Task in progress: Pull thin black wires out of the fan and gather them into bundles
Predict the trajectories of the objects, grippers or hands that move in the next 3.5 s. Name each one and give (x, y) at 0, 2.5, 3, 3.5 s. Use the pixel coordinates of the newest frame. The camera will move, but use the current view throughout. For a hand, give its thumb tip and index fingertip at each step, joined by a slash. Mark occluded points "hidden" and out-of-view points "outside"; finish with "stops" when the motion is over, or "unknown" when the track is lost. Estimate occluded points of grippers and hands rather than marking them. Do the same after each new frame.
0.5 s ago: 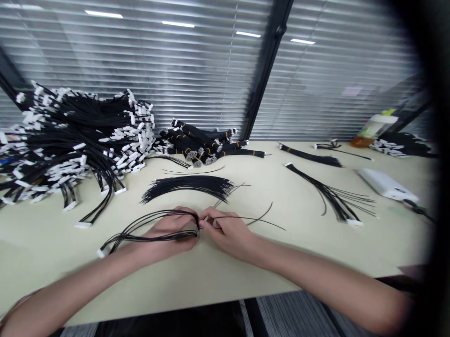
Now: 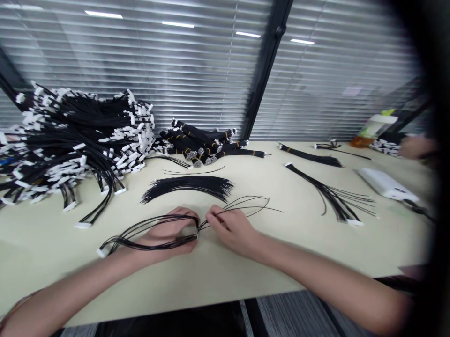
thin black wire: hidden (196, 171) (214, 197) (192, 192)
right hand: (209, 215)/(216, 225) (220, 165)/(218, 167) (201, 219)/(198, 221) (202, 222)/(199, 223)

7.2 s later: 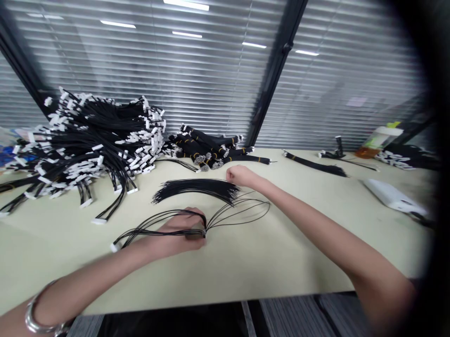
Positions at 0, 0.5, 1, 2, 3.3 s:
thin black wire: (210, 178) (233, 185) (202, 194) (264, 219) (254, 223)
right hand: (232, 180)/(229, 182) (215, 215)/(215, 220) (214, 224)/(210, 225) (212, 225)/(209, 227) (211, 231)/(209, 234)

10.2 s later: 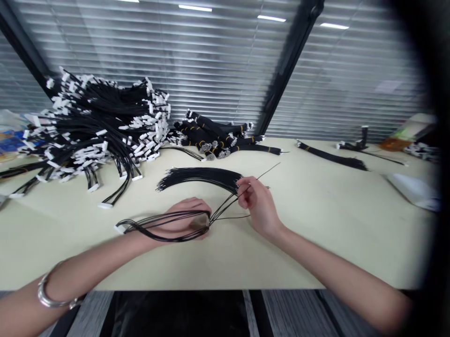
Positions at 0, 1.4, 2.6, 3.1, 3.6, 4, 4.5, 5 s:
black wire harness with white connectors: (169, 225) (235, 208) (129, 223) (159, 212) (186, 223) (185, 223) (186, 220) (188, 217)
thin black wire: hidden hidden hidden hidden hidden hidden (235, 154) (224, 184)
left hand: (210, 231)/(211, 225) (216, 240)/(216, 235) (212, 228)/(213, 223) (252, 224)/(249, 222) (212, 238)/(221, 229) (210, 235)/(217, 232) (210, 234)/(212, 234) (209, 231)/(210, 228)
right hand: (254, 177)/(241, 184) (216, 203)/(214, 211) (147, 248)/(156, 230) (157, 270)/(142, 229) (245, 175)/(242, 175) (253, 178)/(245, 175) (236, 180)/(232, 178) (216, 216)/(218, 215)

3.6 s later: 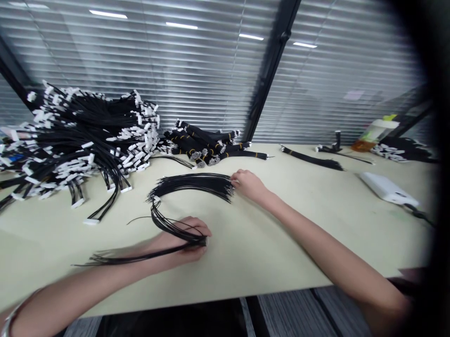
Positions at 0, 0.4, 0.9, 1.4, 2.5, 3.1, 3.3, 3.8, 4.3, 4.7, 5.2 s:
black wire harness with white connectors: (177, 234) (177, 234) (178, 230) (180, 227) (180, 225) (179, 224) stops
thin black wire: hidden hidden (222, 163) (214, 192) (191, 183) (189, 188) (180, 197) (190, 190) (191, 189) (202, 191) (207, 193)
left hand: (204, 247)/(213, 237) (202, 244)/(209, 241) (203, 243)/(204, 243) (201, 240)/(202, 237) (200, 239)/(202, 239) (201, 239)/(204, 238) stops
right hand: (234, 181)/(232, 182) (242, 183)/(235, 181) (225, 187)/(221, 185) (207, 224)/(210, 223) (210, 225)/(207, 225) (212, 225)/(207, 225) (211, 226)/(207, 226) (212, 228)/(207, 227) (211, 228)/(207, 228) (211, 226)/(209, 226) (212, 223)/(210, 222)

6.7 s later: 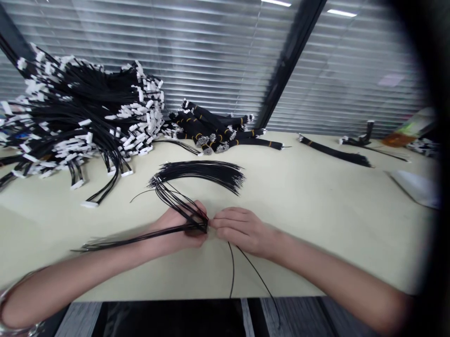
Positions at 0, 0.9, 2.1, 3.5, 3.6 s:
black wire harness with white connectors: (181, 211) (182, 210) (173, 224) (178, 214) (178, 215)
thin black wire: (233, 267) (247, 264) (248, 197) (225, 185) (225, 185)
thin black wire: (256, 270) (267, 266) (352, 169) (264, 208) (267, 212)
left hand: (203, 232)/(205, 232) (202, 230)/(205, 231) (203, 231)/(216, 222) (204, 230)/(215, 216) (204, 230)/(216, 215)
right hand: (222, 235)/(221, 238) (224, 228)/(219, 234) (315, 146)/(319, 146) (214, 217)/(210, 215) (214, 218)/(209, 216)

